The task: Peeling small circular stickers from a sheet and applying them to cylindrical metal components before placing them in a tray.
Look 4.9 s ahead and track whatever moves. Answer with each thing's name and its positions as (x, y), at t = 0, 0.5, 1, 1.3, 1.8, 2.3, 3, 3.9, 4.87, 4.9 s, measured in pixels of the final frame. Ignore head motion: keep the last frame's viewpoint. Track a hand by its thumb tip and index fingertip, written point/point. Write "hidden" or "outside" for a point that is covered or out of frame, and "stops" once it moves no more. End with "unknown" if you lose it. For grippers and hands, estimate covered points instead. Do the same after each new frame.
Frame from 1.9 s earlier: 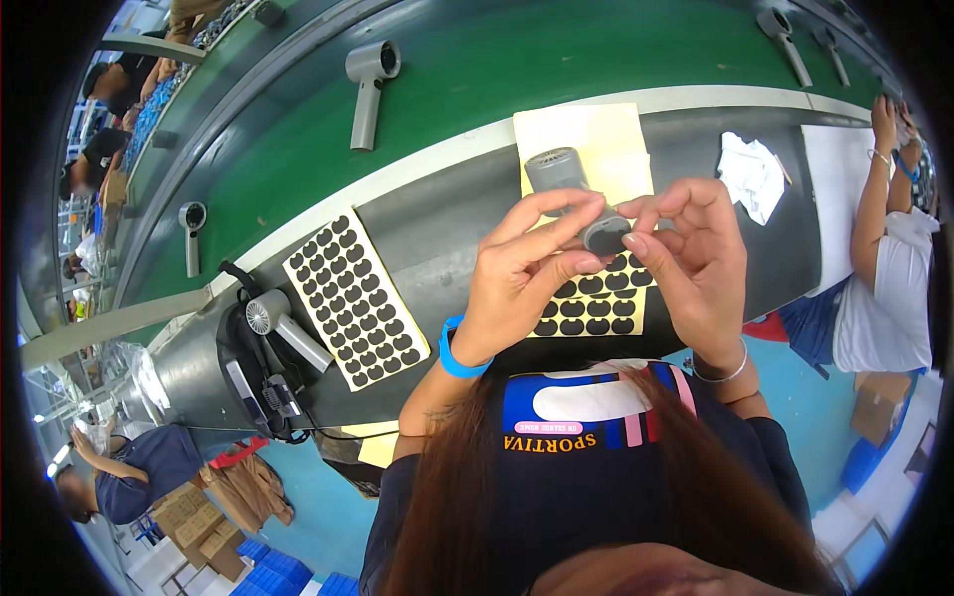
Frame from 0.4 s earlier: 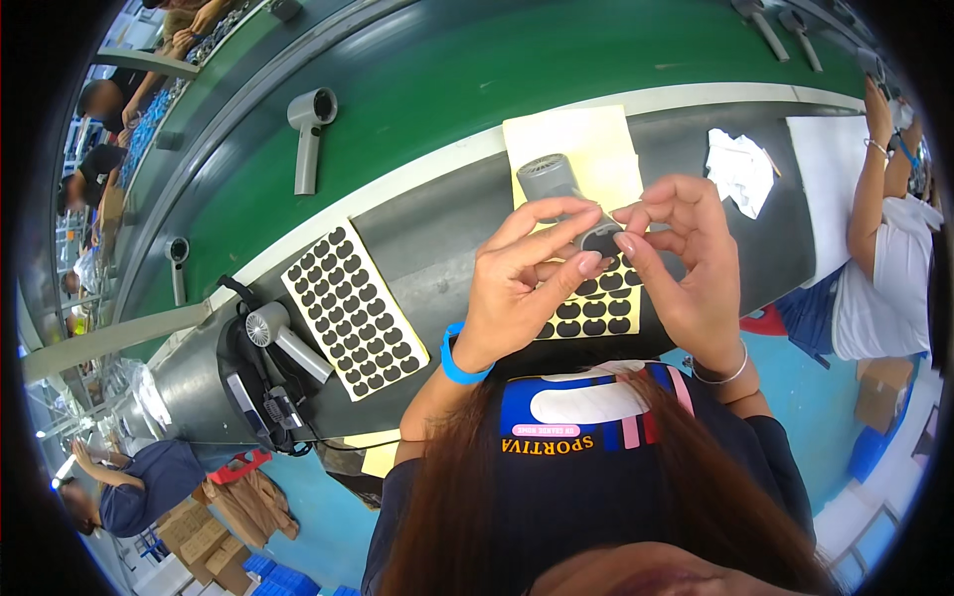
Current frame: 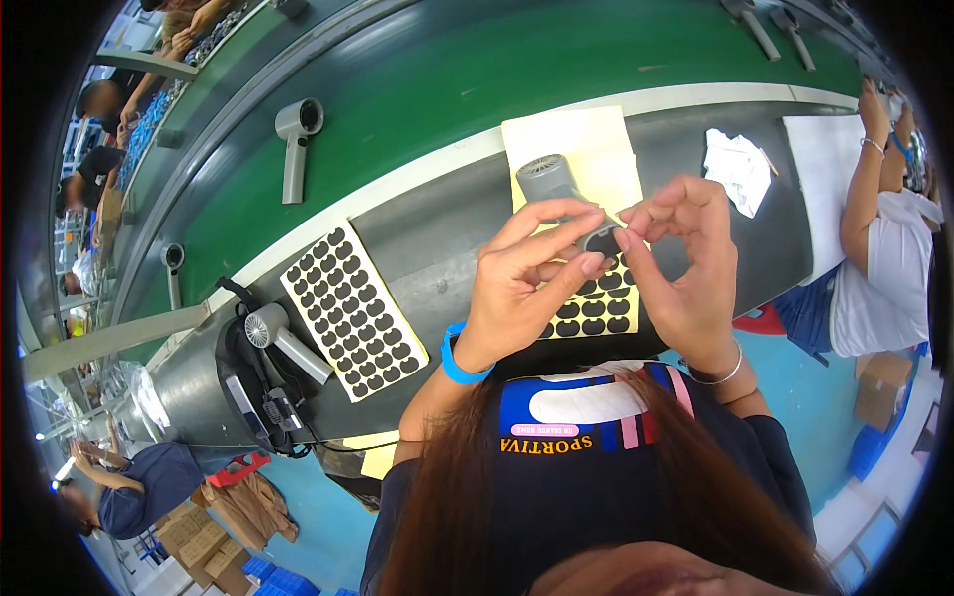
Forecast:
gray handheld fan: (563, 200) (541, 205) (537, 202) (524, 43) (350, 116) stops
gray handheld fan: (750, 22) (750, 22) (750, 22) (750, 22) (750, 22) (750, 22) (750, 22) (610, 99) (504, 284) (502, 285)
mostly used yellow sticker sheet: (584, 173) (584, 173) (584, 173) (584, 173) (545, 211) (538, 207) stops
round black sticker: (602, 243) (567, 227) (550, 251) hidden hidden hidden hidden hidden hidden hidden
round black sticker: hidden hidden hidden hidden (622, 232) (614, 243) hidden hidden (667, 166) (671, 167)
left hand: (591, 258)/(601, 217) (543, 234)/(561, 197) (541, 232)/(524, 228) (535, 213)/(528, 193) (551, 286)/(523, 222) (596, 230)/(590, 195) (602, 232)/(596, 192) (615, 215)/(595, 163) (568, 223)/(552, 189) (566, 221)/(550, 186)
right hand: (627, 237)/(656, 196) (588, 237)/(550, 189) (552, 231)/(526, 206) (578, 88)/(544, 66) (620, 171)/(609, 155) (621, 242)/(626, 231) (715, 28)/(714, 29) (682, 88)/outside (701, 173)/(698, 158) (706, 173)/(703, 160)

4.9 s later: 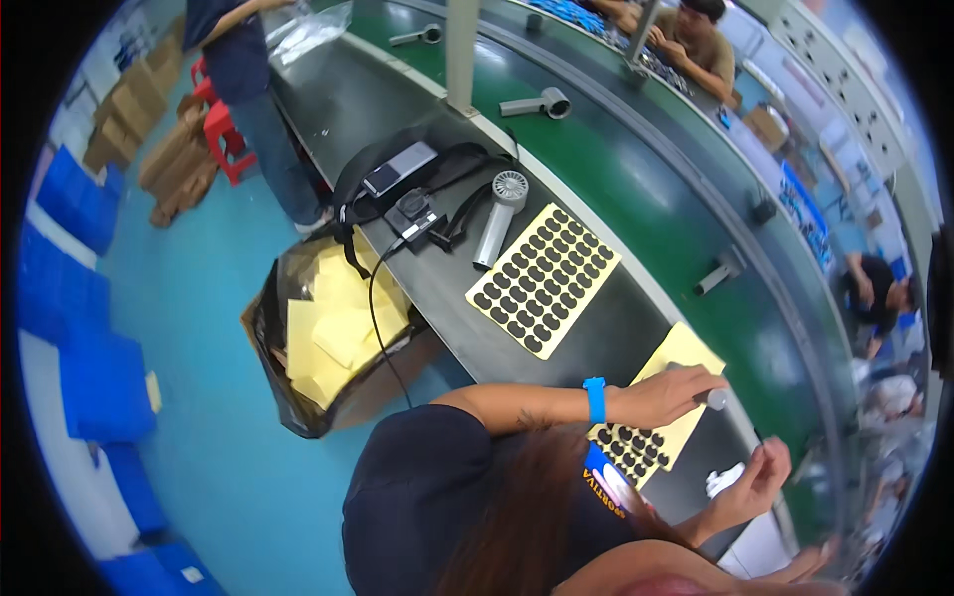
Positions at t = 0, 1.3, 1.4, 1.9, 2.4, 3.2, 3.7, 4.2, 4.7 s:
gray handheld fan: (701, 390) (712, 396) (714, 397) (723, 398) (726, 398) (729, 401) (729, 399) (726, 398) (721, 391)
round black sticker: (757, 435) (708, 429) (706, 431) (706, 431) (707, 431) (702, 437) (702, 436) (700, 436) (687, 415)
left hand: (695, 408)/(719, 389) (670, 415)/(703, 412) (669, 422)/(704, 415) (682, 434)/(708, 418) (683, 431)/(706, 420) (683, 437)/(705, 426) (683, 436)/(705, 425) (682, 437)/(703, 426) (685, 409)/(700, 402)
right hand: (760, 452)/(765, 446) (707, 440)/(736, 433) (705, 442)/(734, 436) (704, 442)/(731, 439) (703, 443)/(730, 438) (705, 448)/(732, 441) (705, 447)/(733, 440) (704, 446)/(733, 439) (671, 427)/(696, 393)

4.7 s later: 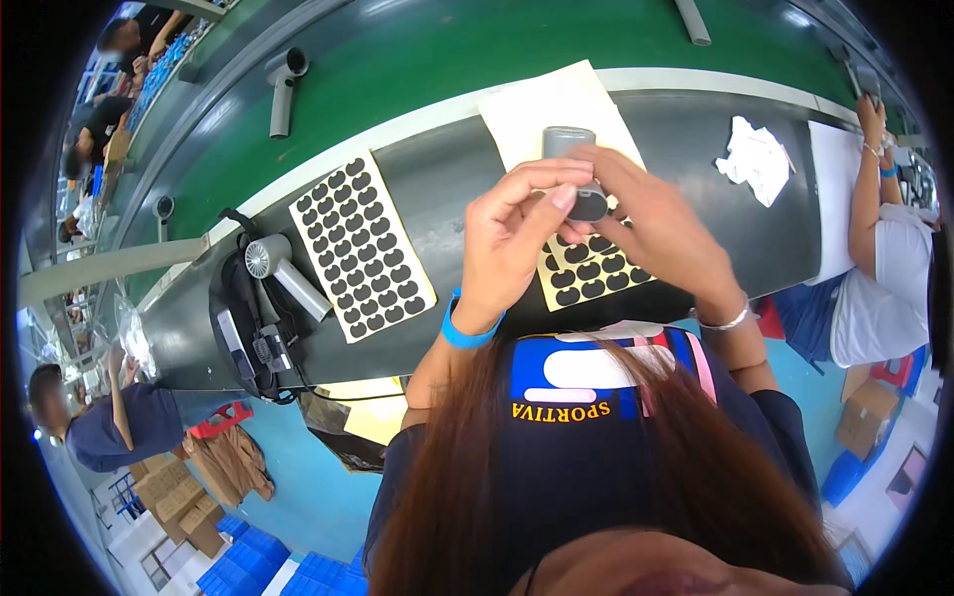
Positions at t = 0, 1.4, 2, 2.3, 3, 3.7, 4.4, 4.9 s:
gray handheld fan: (574, 161) (504, 15) stops
gray handheld fan: (692, 21) (692, 21) (692, 21) (692, 21) outside (594, 137) (558, 141) (569, 162)
mostly used yellow sticker sheet: (566, 158) (582, 186) (585, 164) stops
yellow sheet of black stickers: hidden (564, 288) (523, 184) (512, 185) stops
round black sticker: hidden (608, 254) (601, 235) (602, 235) (617, 186) (641, 92) (630, 171) (611, 213)
left hand: (576, 205)/(584, 174) (579, 235)/(570, 183) (572, 210)/(572, 168) (569, 211)/(584, 174) (575, 222)/(585, 188) (598, 182)/(583, 135) (554, 188)/(550, 139) (576, 237)/(587, 188)
right hand: (600, 216)/(575, 160) (609, 138)/(601, 122) (609, 236)/(611, 223) (614, 234)/(618, 228) (580, 22)/outside (603, 195)/(670, 106) (649, 182)/(669, 131) (636, 210)/(651, 157)

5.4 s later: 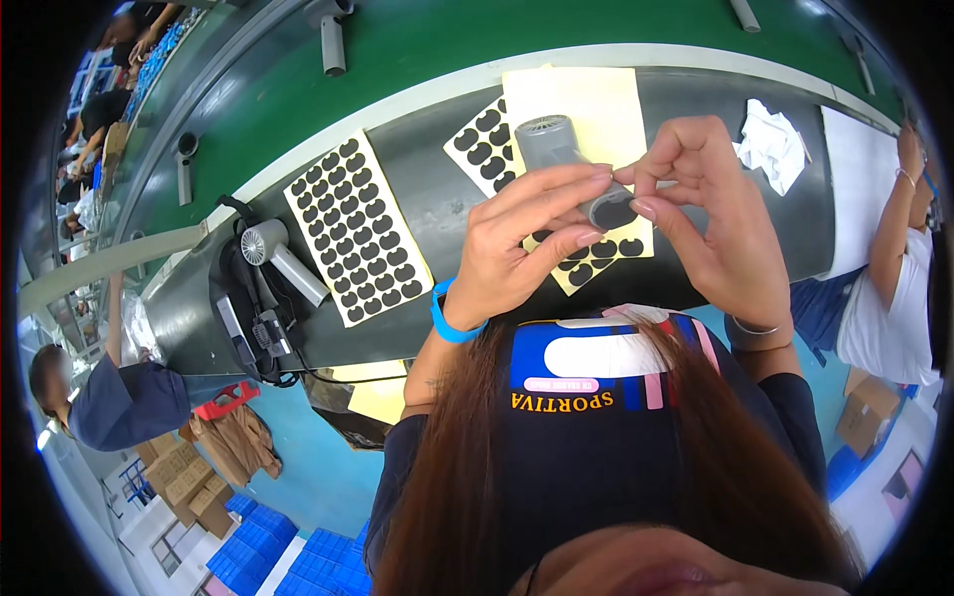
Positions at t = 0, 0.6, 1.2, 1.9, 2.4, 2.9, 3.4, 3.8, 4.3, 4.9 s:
gray handheld fan: (563, 161) (568, 157) (569, 158) (571, 158) (574, 164) (527, 175) (458, 120) outside outside outside
mostly used yellow sticker sheet: (586, 153) (586, 153) (586, 153) (586, 153) (586, 153) (586, 153) (586, 153) (586, 153) (544, 130) (550, 134)
round black sticker: (614, 213) (612, 212) (610, 211) (611, 212) (615, 211) (584, 200) hidden hidden hidden hidden
round black sticker: hidden hidden hidden hidden hidden hidden hidden (626, 248) (613, 187) hidden
right hand: (649, 199)/(652, 155) (649, 198)/(654, 156) (646, 196)/(656, 154) (640, 204)/(652, 158) (649, 206)/(651, 151) (654, 169)/(656, 106) (540, 172)/(499, 142) outside (598, 186)/(597, 178) (583, 203)/(587, 199)

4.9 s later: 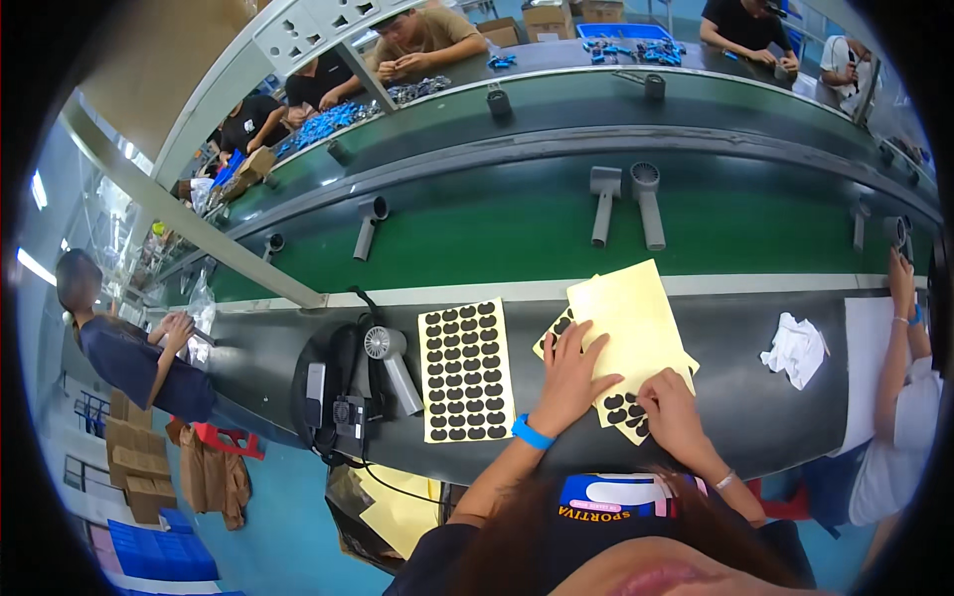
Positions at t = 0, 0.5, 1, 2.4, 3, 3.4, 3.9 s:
gray handheld fan: (648, 201) (648, 201) (667, 287) (644, 358) (656, 381) stops
round black sticker: hidden hidden (732, 254) hidden hidden hidden (794, 416)
left hand: (618, 377)/(605, 336) (618, 377)/(605, 338) (621, 373)/(606, 334) (622, 393)/(638, 376) (617, 404)/(644, 391) (619, 403)/(637, 382) (635, 406)/(652, 380)
right hand: (644, 397)/(648, 394) (626, 243)/(650, 201) (727, 302)/(741, 259) (805, 333)/(843, 282) (712, 388)/(727, 355) unknown

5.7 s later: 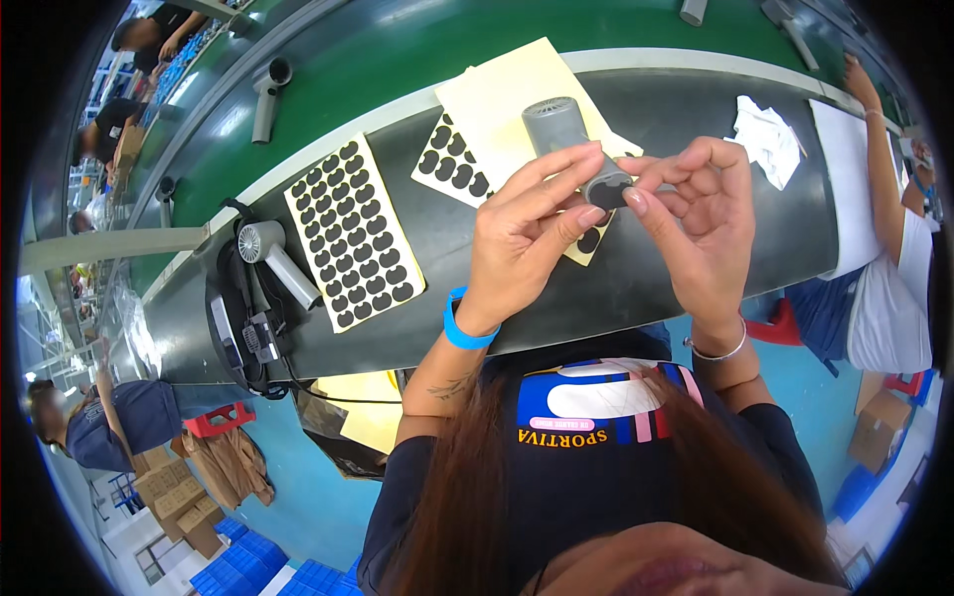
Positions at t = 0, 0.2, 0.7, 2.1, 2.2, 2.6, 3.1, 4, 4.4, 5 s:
gray handheld fan: (568, 145) (569, 141) (571, 137) (520, 147) (481, 113) outside outside stops
gray handheld fan: (693, 10) (693, 10) (693, 10) (693, 10) (693, 10) (693, 10) (693, 10) (625, 102) (609, 116) (544, 95)
round black sticker: (607, 194) (608, 194) (606, 193) (562, 214) (550, 222) hidden hidden hidden hidden hidden
left hand: (594, 214)/(596, 159) (595, 212)/(597, 157) (593, 210)/(598, 158) (577, 214)/(570, 185) (573, 223)/(560, 197) (497, 200)/(458, 148) (538, 216)/(538, 189) (539, 217)/(489, 146) (530, 231)/(508, 194) (533, 227)/(507, 188)
right hand: (635, 198)/(677, 158) (634, 198)/(677, 159) (634, 195)/(676, 158) (574, 187)/(546, 147) (547, 187)/(520, 158) (485, 68)/(471, 56) (575, 16)/outside (576, 174)/(536, 139) (558, 204)/(511, 166) (611, 119)/(597, 93)

